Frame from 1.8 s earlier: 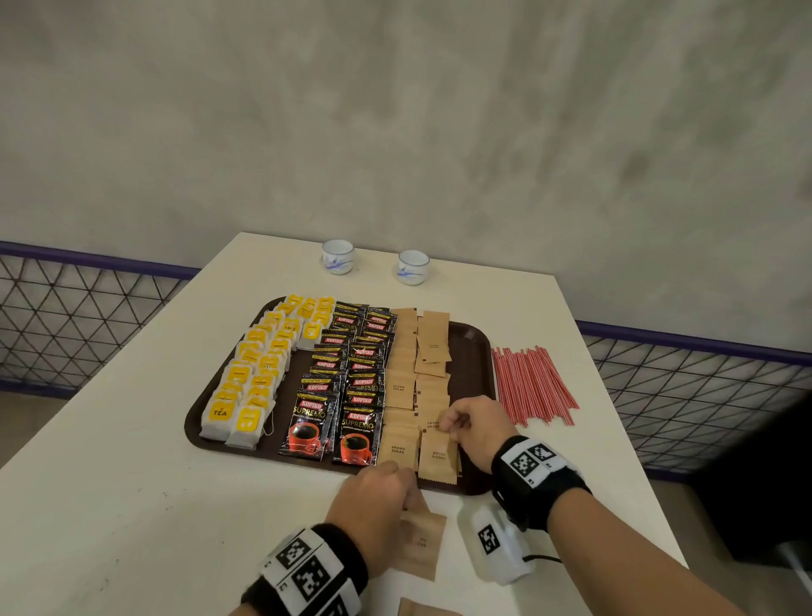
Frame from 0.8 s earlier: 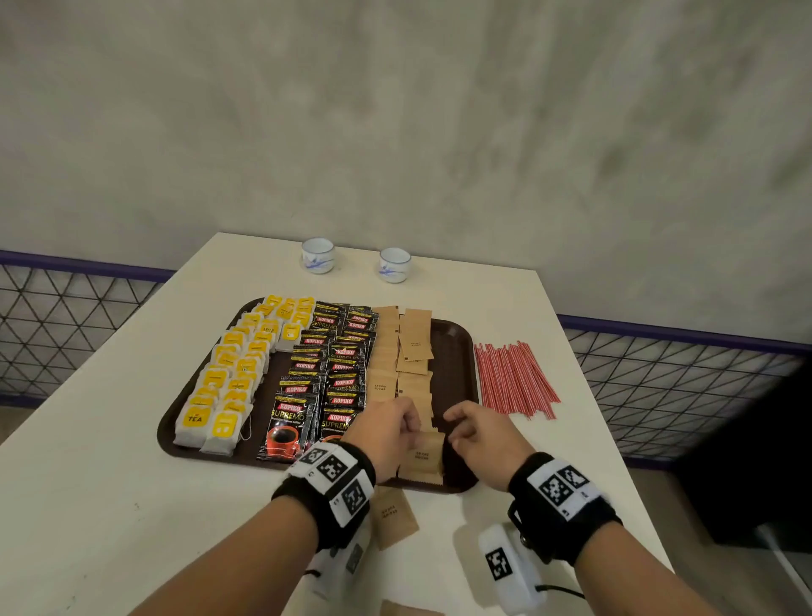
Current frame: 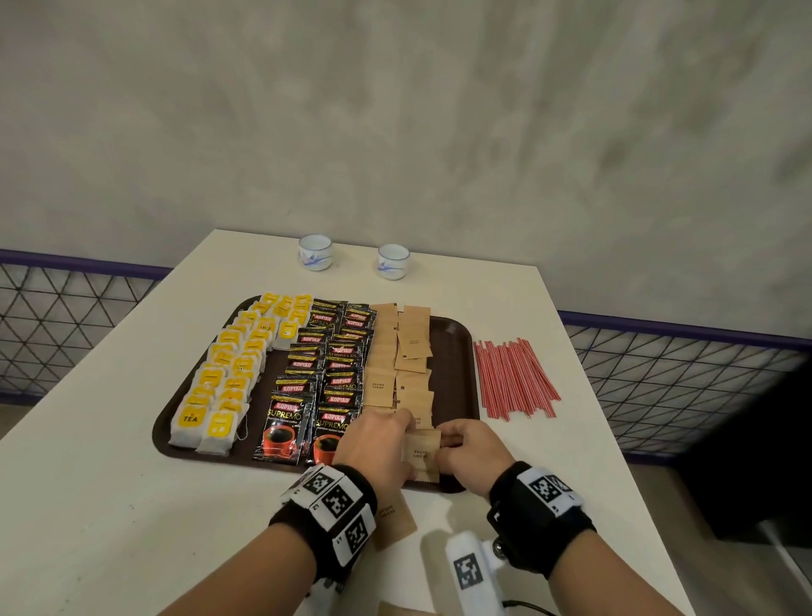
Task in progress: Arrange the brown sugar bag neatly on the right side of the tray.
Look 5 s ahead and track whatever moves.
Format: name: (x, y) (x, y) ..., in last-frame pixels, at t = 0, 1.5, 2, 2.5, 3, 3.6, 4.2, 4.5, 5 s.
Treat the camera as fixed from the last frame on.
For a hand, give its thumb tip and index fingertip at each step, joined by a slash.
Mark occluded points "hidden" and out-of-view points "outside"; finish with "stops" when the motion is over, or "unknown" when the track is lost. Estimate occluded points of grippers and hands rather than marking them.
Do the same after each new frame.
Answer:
brown sugar packet: (395, 522) (395, 522) (395, 522) (395, 522) (395, 522) (379, 514) (427, 586) (469, 544) (459, 478)
brown sugar packet: (403, 611) hidden hidden hidden hidden hidden (364, 585) (403, 478) (412, 472)
left hand: (415, 461)/(411, 420) (415, 457)/(418, 423) (416, 459)/(418, 423) (415, 457)/(415, 420) (415, 458)/(416, 421) (340, 573)/(415, 560) (352, 557)/(375, 552) (398, 450)/(414, 432) (403, 442)/(412, 439)
right hand: (427, 458)/(435, 428) (434, 424)/(438, 376) (442, 432)/(452, 387) (436, 443)/(453, 397) (430, 425)/(449, 376) (398, 548)/(381, 522) (426, 570)/(418, 517) (477, 531)/(457, 534) (451, 464)/(414, 439)

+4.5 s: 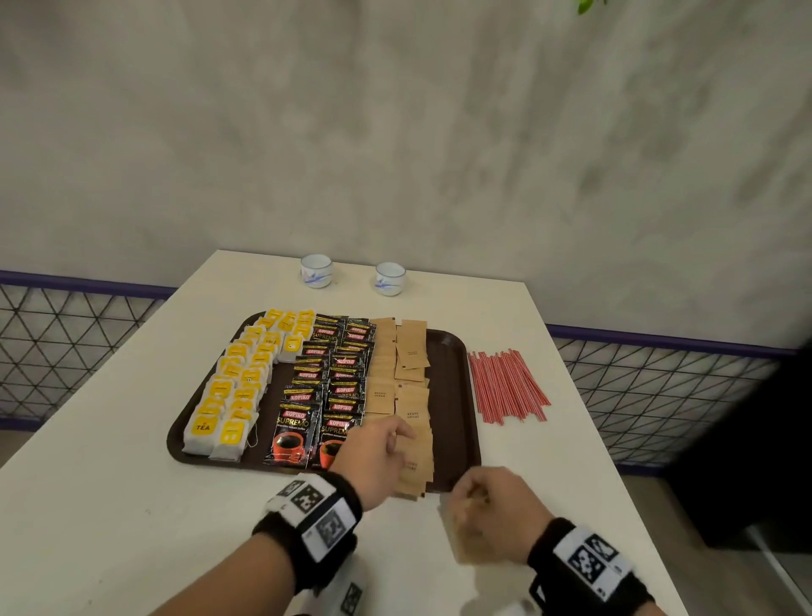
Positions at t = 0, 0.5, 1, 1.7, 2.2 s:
brown sugar packet: (471, 537) (459, 478) (453, 451) (452, 457) (432, 458)
brown sugar packet: (409, 475) (415, 473) (418, 462) (419, 456) hidden
left hand: (402, 450)/(417, 433) (406, 445)/(414, 443) (418, 452)/(423, 432) (415, 461)/(420, 440) (411, 464)/(406, 440)
right hand: (478, 524)/(459, 526) (452, 465)/(416, 443) (458, 445)/(447, 412) (456, 450)/(451, 421) (441, 453)/(428, 421)

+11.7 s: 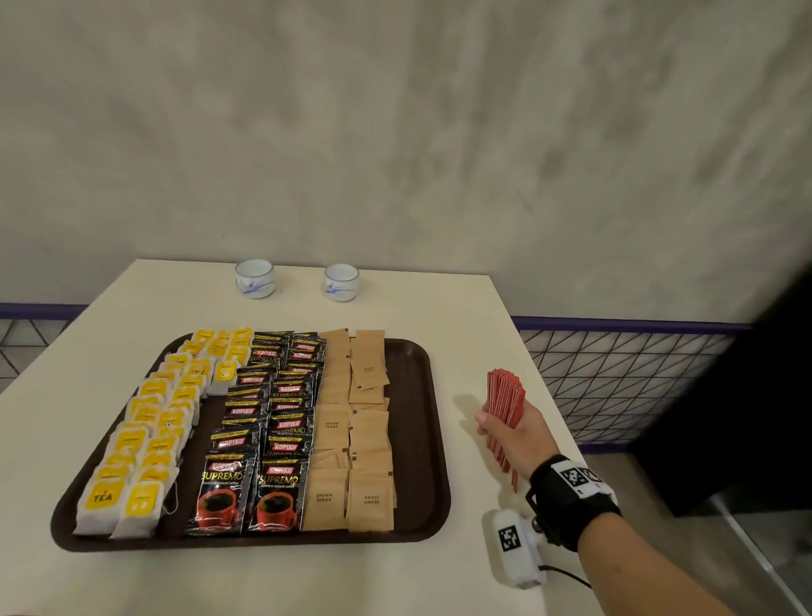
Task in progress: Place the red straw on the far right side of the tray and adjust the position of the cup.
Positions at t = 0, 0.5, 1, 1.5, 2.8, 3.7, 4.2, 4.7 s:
bunch of red straws: hidden hidden (408, 409) (404, 417) (428, 408) (410, 421) (409, 424) (416, 426)

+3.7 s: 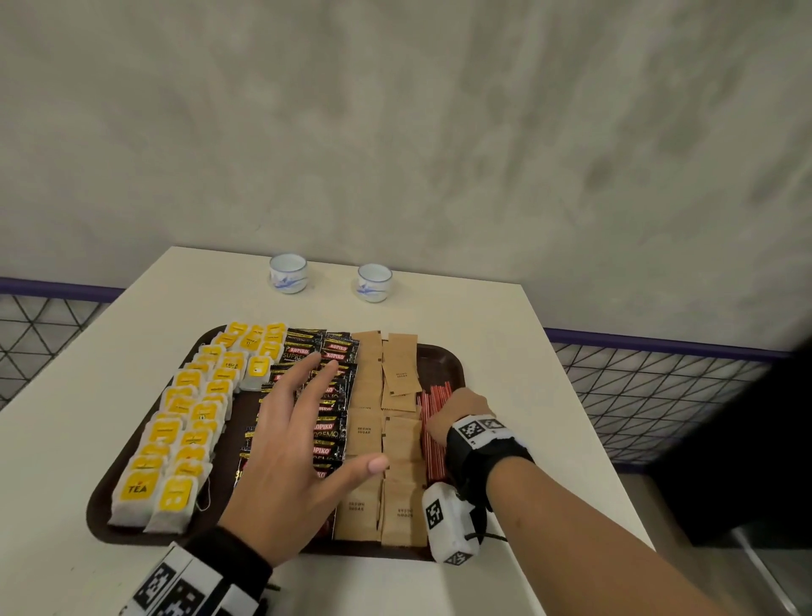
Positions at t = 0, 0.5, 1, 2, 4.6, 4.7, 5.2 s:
left hand: (386, 462)/(342, 360) (370, 450)/(334, 368) (390, 463)/(369, 393) (451, 500)/(437, 432) unknown
right hand: (433, 416)/(445, 420) (439, 419)/(448, 423) (442, 415)/(458, 412) (443, 481)/(428, 415) unknown

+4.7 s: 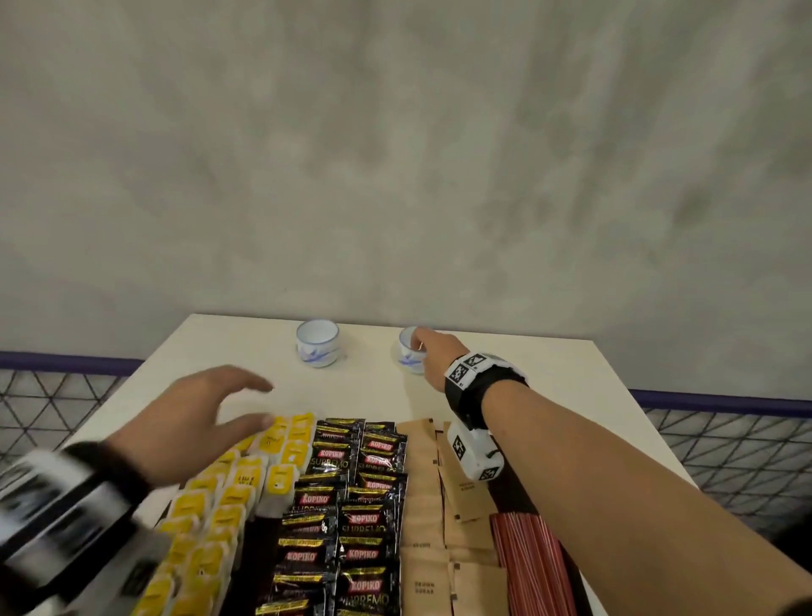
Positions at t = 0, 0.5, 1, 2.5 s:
blue and white cup: (317, 343) (325, 336) (382, 342) (608, 505)
blue and white cup: hidden (422, 346) (522, 371) outside

